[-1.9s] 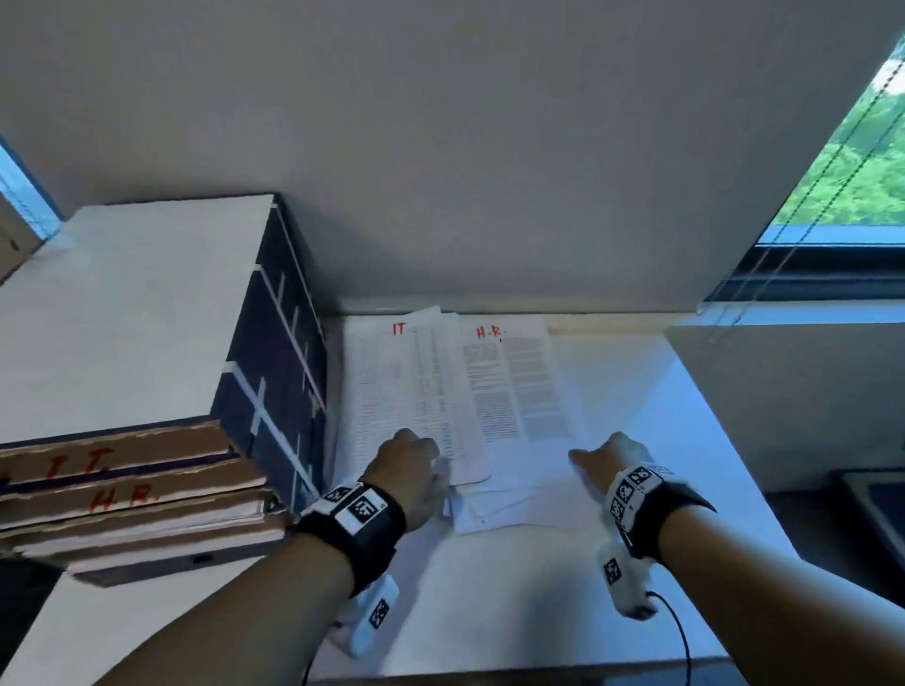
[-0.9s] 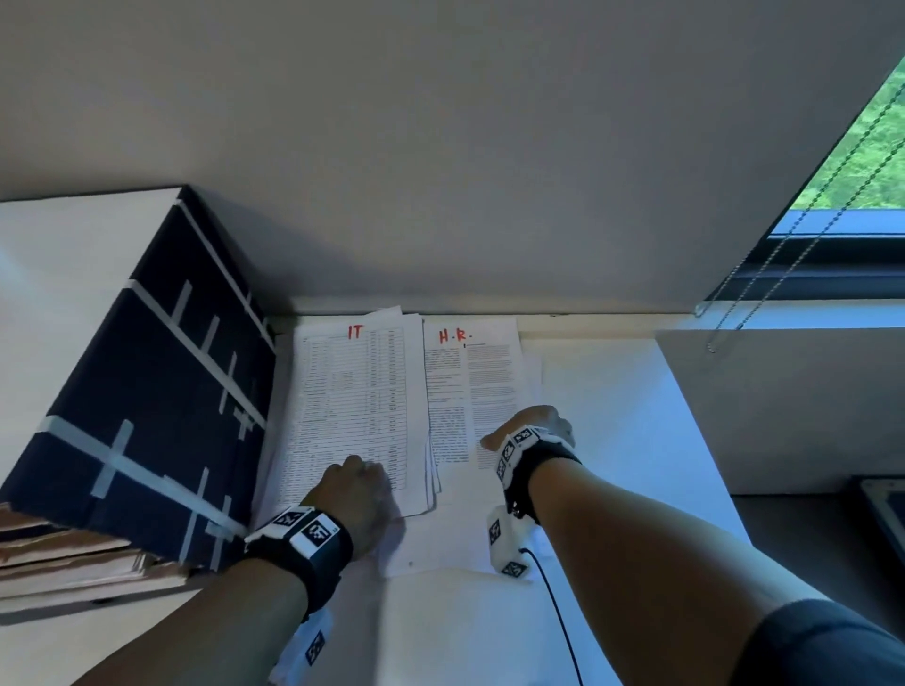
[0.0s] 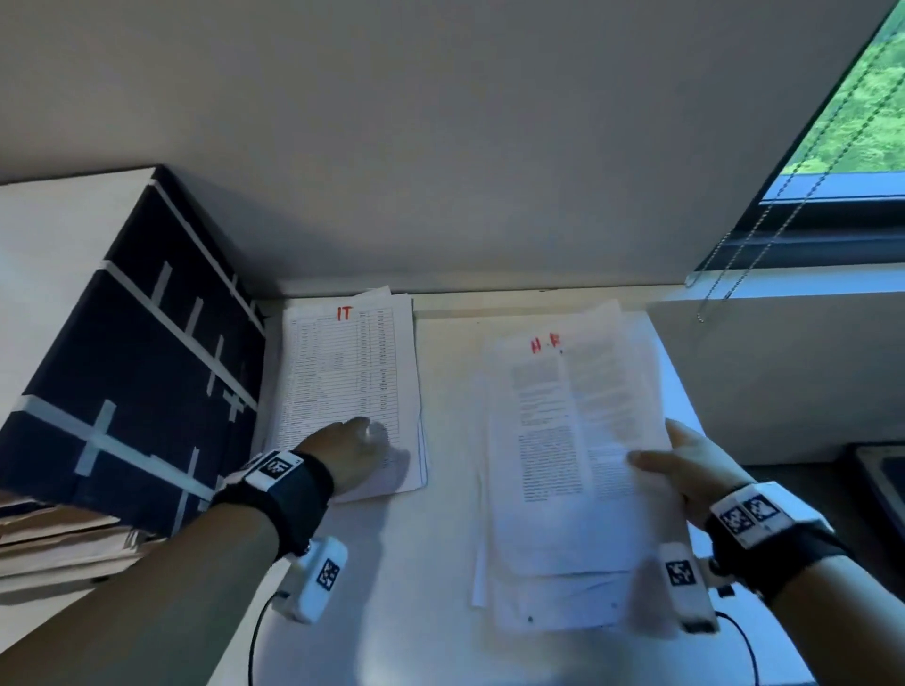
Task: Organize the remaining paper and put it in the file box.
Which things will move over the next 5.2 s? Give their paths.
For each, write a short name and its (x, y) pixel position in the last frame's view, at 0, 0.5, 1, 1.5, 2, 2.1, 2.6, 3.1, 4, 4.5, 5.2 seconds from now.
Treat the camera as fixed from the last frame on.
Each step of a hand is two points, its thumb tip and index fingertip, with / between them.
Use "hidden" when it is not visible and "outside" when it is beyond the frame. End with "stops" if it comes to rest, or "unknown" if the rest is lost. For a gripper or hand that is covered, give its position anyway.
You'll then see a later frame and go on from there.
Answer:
paper stack marked H.R.: (577, 460) (571, 285) (559, 435) (556, 405) (594, 390) (629, 373) (570, 425) (564, 299) (569, 377) (563, 391) (550, 379)
left hand: (387, 438)/(374, 419) (477, 350)/(469, 321) (495, 394)/(477, 383) (478, 396)/(458, 355) (491, 429)/(495, 416) (497, 394)/(499, 386) (525, 317)/(540, 277) (499, 327)/(489, 300) (509, 388)/(502, 353) (501, 412)/(498, 376) (509, 420)/(505, 384)
right hand: (630, 463)/(624, 437) (625, 387)/(633, 360) (602, 392)/(618, 374) (603, 410)/(628, 372) (646, 392)/(687, 349) (728, 360)/(858, 275) (633, 388)/(633, 397) (626, 344)/(627, 321) (620, 382)/(638, 358) (609, 410)/(614, 383) (615, 431)/(607, 411)

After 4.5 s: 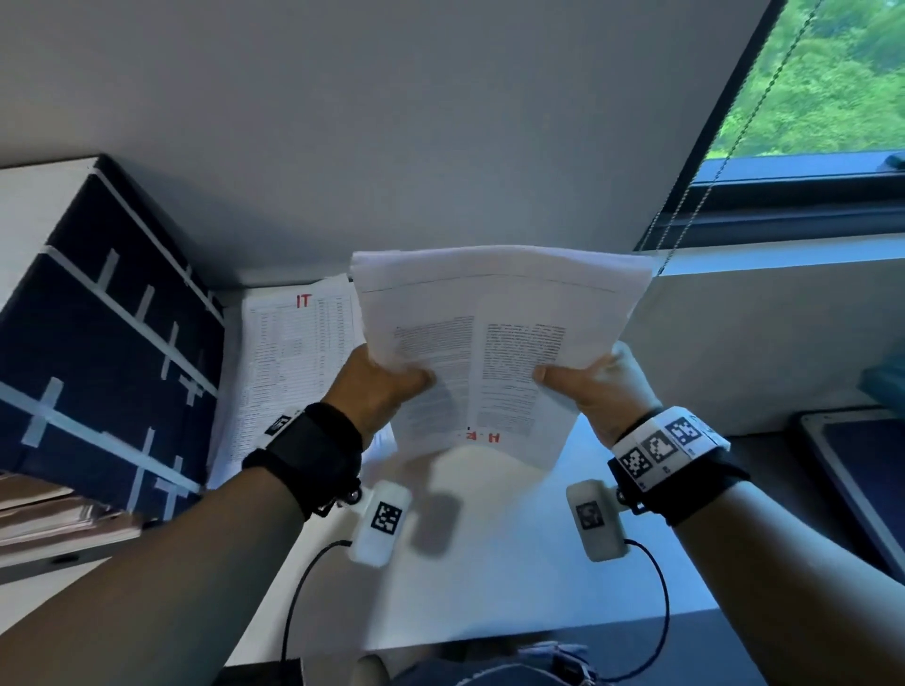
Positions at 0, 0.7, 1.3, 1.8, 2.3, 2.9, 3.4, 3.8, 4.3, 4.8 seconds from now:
paper stack marked H.R.: (491, 354) (482, 345) (359, 298) outside outside outside outside outside outside outside
left hand: (435, 375)/(433, 343) (444, 383)/(444, 353) (282, 414)/(280, 374) outside outside outside outside outside outside (203, 531)/(210, 536)
right hand: (536, 371)/(539, 346) (542, 390)/(536, 373) unknown

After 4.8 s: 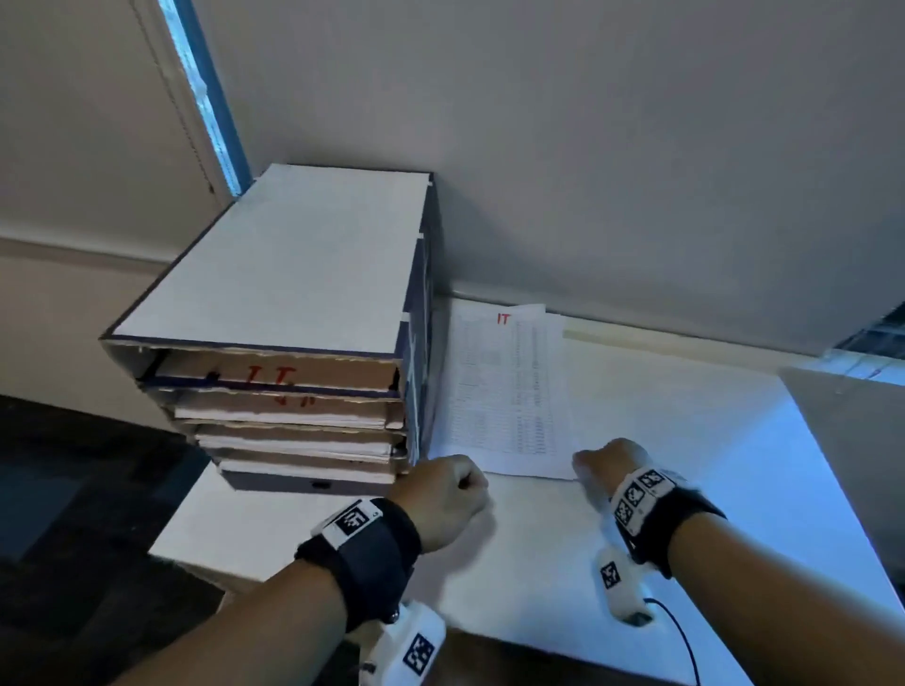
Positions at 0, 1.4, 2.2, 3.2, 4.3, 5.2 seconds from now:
paper stack marked IT: (502, 389) (502, 389) (510, 388) (624, 473) (723, 308) (682, 363)
left hand: (484, 490)/(482, 497) (479, 460)/(461, 424) (490, 465)/(479, 455) (584, 504)/(541, 508) (626, 328)/(625, 305) (603, 346)/(592, 321)
right hand: (587, 462)/(590, 471) (526, 395)/(528, 394) (542, 421)/(551, 409) (683, 527)/(664, 500) (765, 360)/(766, 337) (744, 367)/(750, 342)

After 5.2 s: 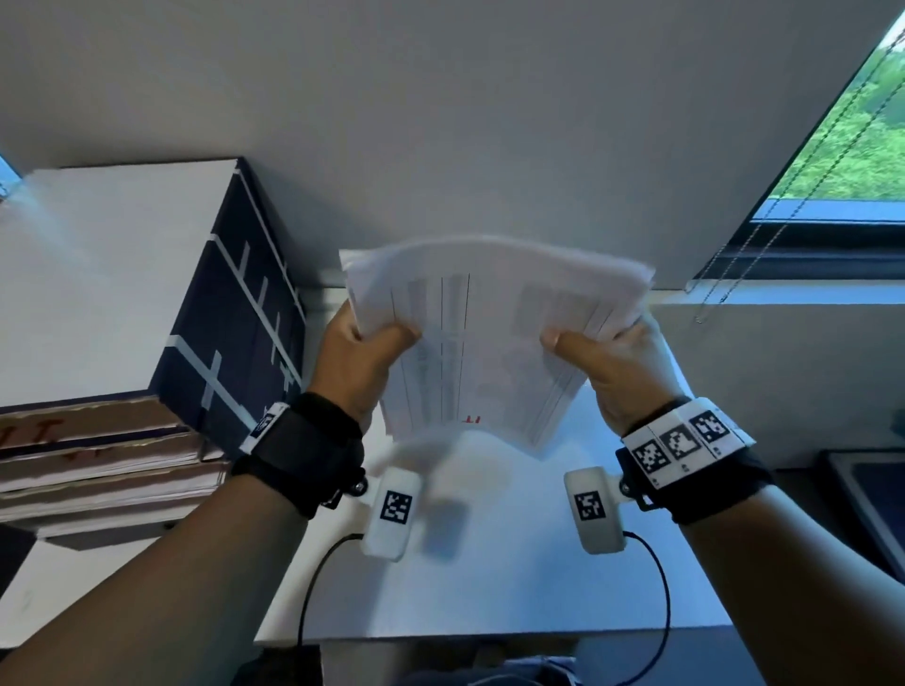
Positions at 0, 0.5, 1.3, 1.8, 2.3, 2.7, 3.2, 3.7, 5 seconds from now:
paper stack marked IT: (484, 339) (474, 361) (477, 337) (471, 375) (464, 402) (455, 463) (488, 244) (485, 382) outside
left hand: (413, 333)/(409, 306) (390, 337)/(395, 299) (380, 339)/(396, 303) (387, 394)/(405, 369) (393, 415)/(399, 411) (406, 486)/(412, 479) (378, 312)/(394, 275) (403, 430)/(409, 411) outside
right hand: (545, 332)/(561, 302) (548, 336)/(561, 305) (548, 336)/(560, 311) (526, 394)/(537, 365) (530, 422)/(525, 410) (518, 493)/(517, 481) (534, 324)/(543, 304) (518, 454)/(523, 455) outside/(86, 680)

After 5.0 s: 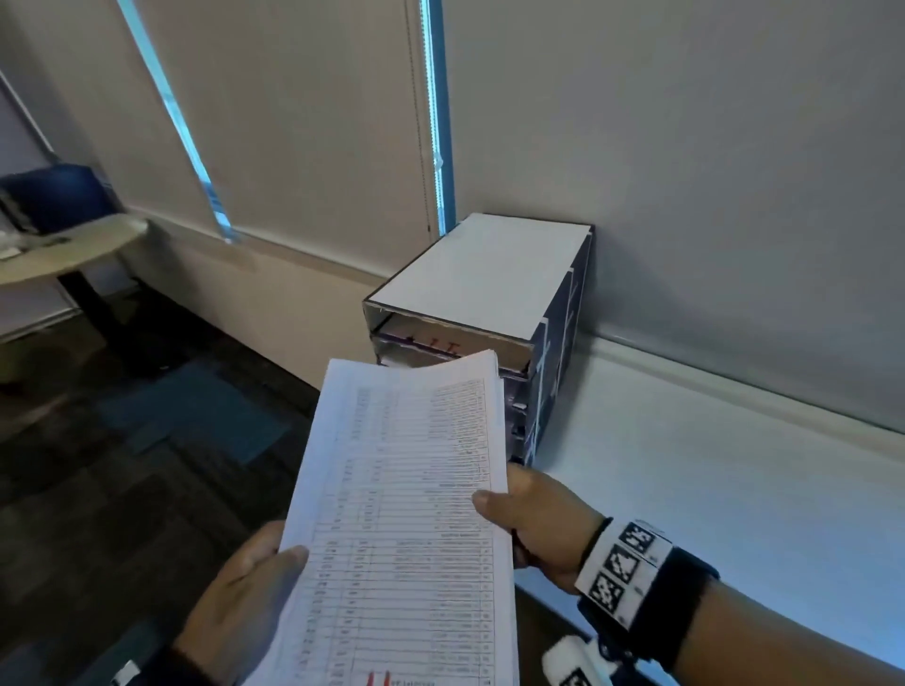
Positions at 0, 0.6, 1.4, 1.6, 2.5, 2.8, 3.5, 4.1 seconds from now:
paper stack marked IT: (403, 523) (403, 470) (398, 446) (383, 440) (423, 313) (433, 349) (437, 336) (443, 346)
left hand: (308, 551)/(332, 543) (312, 449)/(318, 470) (323, 430)/(332, 433) (310, 413)/(323, 415) (348, 296)/(376, 323) (363, 341)/(365, 351) (382, 319)/(386, 326) (387, 334)/(376, 339)
right hand: (468, 491)/(452, 476) (482, 446)/(459, 441) (468, 448)/(446, 433) (460, 436)/(439, 419) (478, 330)/(467, 318) (491, 344)/(470, 357) (488, 353)/(489, 351) (493, 368)/(487, 373)

